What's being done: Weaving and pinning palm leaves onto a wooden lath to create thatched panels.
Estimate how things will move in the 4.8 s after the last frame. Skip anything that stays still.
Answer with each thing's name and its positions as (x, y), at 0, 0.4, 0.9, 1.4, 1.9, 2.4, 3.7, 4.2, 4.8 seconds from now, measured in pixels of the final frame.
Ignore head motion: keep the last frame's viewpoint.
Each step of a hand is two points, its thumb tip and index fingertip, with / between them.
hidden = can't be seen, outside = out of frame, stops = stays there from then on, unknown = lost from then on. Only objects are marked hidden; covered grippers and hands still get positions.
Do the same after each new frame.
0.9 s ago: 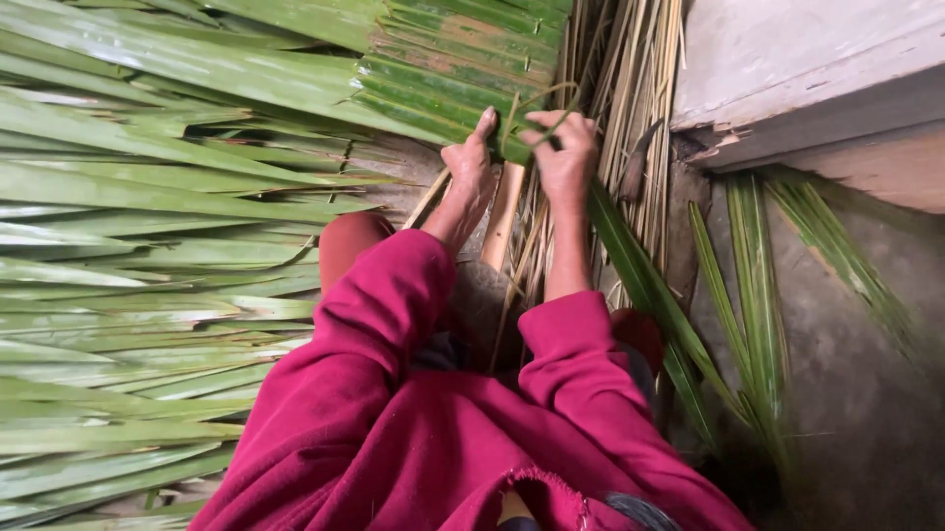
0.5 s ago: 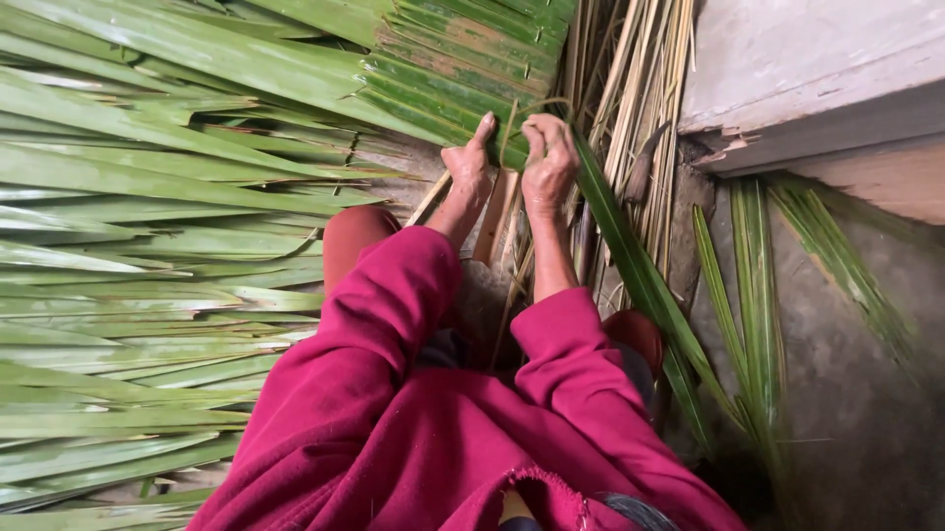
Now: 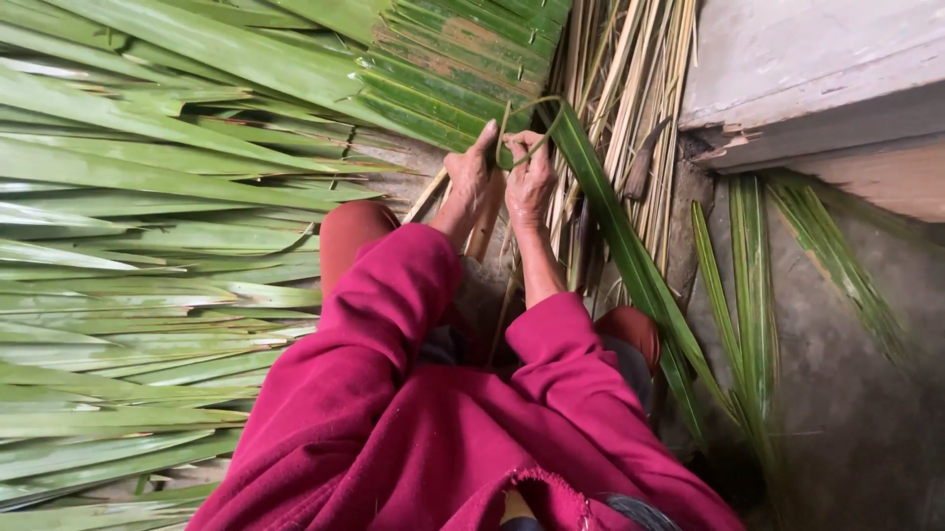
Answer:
thin green binding strip: (558, 106) (555, 85) (489, 160) (562, 134) (553, 97) (546, 100) (559, 67) (560, 59) (567, 53)
left hand: (494, 127)/(481, 147) (491, 119)/(471, 140) (486, 121)/(470, 140) (493, 136)/(494, 150) (497, 137)/(499, 152) (497, 135)/(501, 154) (500, 116)/(490, 141) (510, 112)/(496, 138) (516, 104)/(494, 136)
right hand: (514, 138)/(514, 140) (512, 150)/(511, 154) (497, 196)/(493, 204) (606, 105)/(612, 81) (536, 62)/(536, 58) (525, 69)/(529, 67) (515, 130)/(518, 143) (502, 145)/(514, 122) (511, 143)/(510, 133)

